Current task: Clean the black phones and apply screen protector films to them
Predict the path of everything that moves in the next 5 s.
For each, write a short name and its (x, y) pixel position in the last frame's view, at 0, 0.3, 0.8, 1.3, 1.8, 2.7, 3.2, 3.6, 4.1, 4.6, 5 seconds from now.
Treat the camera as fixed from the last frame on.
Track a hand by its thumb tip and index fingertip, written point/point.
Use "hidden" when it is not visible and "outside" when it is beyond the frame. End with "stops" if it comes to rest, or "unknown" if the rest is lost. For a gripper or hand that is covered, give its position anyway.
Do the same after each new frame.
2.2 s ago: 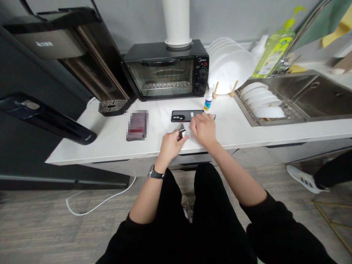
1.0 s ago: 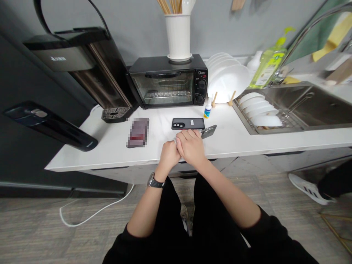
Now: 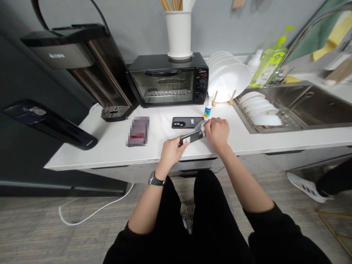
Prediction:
black phone with white barcode sticker: (194, 136) (204, 132) (191, 138) (190, 129) (203, 128) (196, 129) (193, 132) stops
white cleaning wipe: (203, 128) (179, 138) (202, 129) (200, 130) (215, 123) (197, 117) (186, 123) stops
left hand: (187, 143)/(184, 146) (181, 144)/(182, 148) (187, 144)/(184, 146) (185, 130)/(181, 130) (201, 126)/(201, 121) (199, 134)/(198, 139) unknown
right hand: (206, 121)/(204, 128) (182, 134)/(180, 136) (209, 122)/(205, 129) (207, 122)/(203, 134) (226, 115)/(215, 126) (206, 103)/(204, 121) (193, 111)/(192, 122) (192, 108)/(191, 121) (194, 108)/(194, 121) (187, 110)/(189, 121) (190, 108)/(195, 122)

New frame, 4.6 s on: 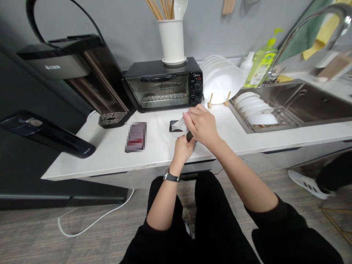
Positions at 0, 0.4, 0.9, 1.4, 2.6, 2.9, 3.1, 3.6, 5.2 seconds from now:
white cleaning wipe: (181, 125) (181, 124) (184, 118) (178, 130) (191, 120) (189, 120) (180, 129) (185, 121) (181, 127)
left hand: (196, 136)/(194, 142) (196, 135)/(195, 142) (196, 135)/(195, 140) (195, 138)/(195, 134) (197, 135)/(196, 140) (197, 135)/(196, 140) (196, 136)/(196, 138) (197, 134)/(195, 140) (198, 136)/(193, 145)
right hand: (183, 113)/(185, 124) (186, 111)/(191, 124) (195, 105)/(190, 114) (178, 121)/(180, 126) (194, 102)/(197, 119) (195, 104)/(194, 118) (183, 115)/(184, 124) (188, 100)/(196, 118) (180, 112)/(188, 125)

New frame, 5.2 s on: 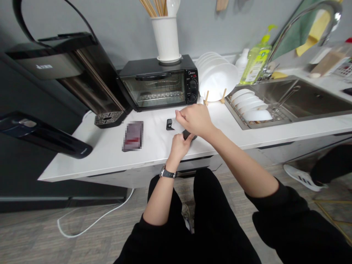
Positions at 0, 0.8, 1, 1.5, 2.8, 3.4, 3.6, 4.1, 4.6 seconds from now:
white cleaning wipe: (177, 125) (174, 128) (175, 128) (188, 120) (170, 126) (179, 122) (176, 125) (184, 118) (176, 124)
left hand: (194, 133)/(190, 142) (192, 136)/(192, 137) (193, 133)/(191, 139) (195, 134)/(193, 138) (192, 134)/(192, 136) (193, 135)/(193, 138) (193, 135)/(192, 140) (195, 134)/(193, 138) (195, 133)/(189, 142)
right hand: (175, 110)/(184, 123) (176, 115)/(179, 125) (175, 112)/(181, 122) (198, 106)/(190, 115) (172, 113)/(178, 124) (182, 109)/(181, 119) (172, 113)/(180, 124) (188, 106)/(187, 117) (175, 111)/(181, 123)

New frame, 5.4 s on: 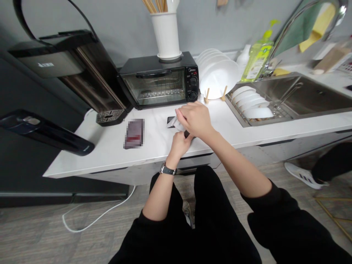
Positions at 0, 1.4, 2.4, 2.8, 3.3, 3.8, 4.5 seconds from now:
black phone with white barcode sticker: (187, 133) (187, 135) (186, 135) (191, 125) (190, 127) (191, 126) (193, 124)
white cleaning wipe: (175, 122) (179, 122) (174, 122) (190, 113) (184, 116) (176, 130) (191, 117)
right hand: (175, 111)/(181, 122) (182, 108)/(183, 119) (175, 109)/(179, 120) (190, 97)/(191, 115) (185, 100)/(188, 113) (169, 117)/(174, 122) (197, 99)/(195, 117)

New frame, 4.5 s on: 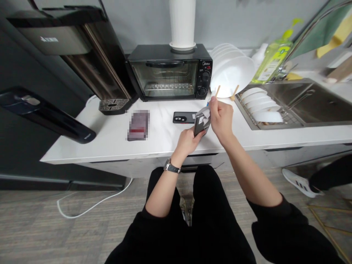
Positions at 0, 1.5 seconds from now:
black phone with white barcode sticker: (202, 122) (212, 127)
white cleaning wipe: (203, 114) (187, 129)
left hand: (205, 131)/(203, 134) (196, 135)/(198, 139)
right hand: (212, 95)/(207, 114) (190, 134)/(188, 130)

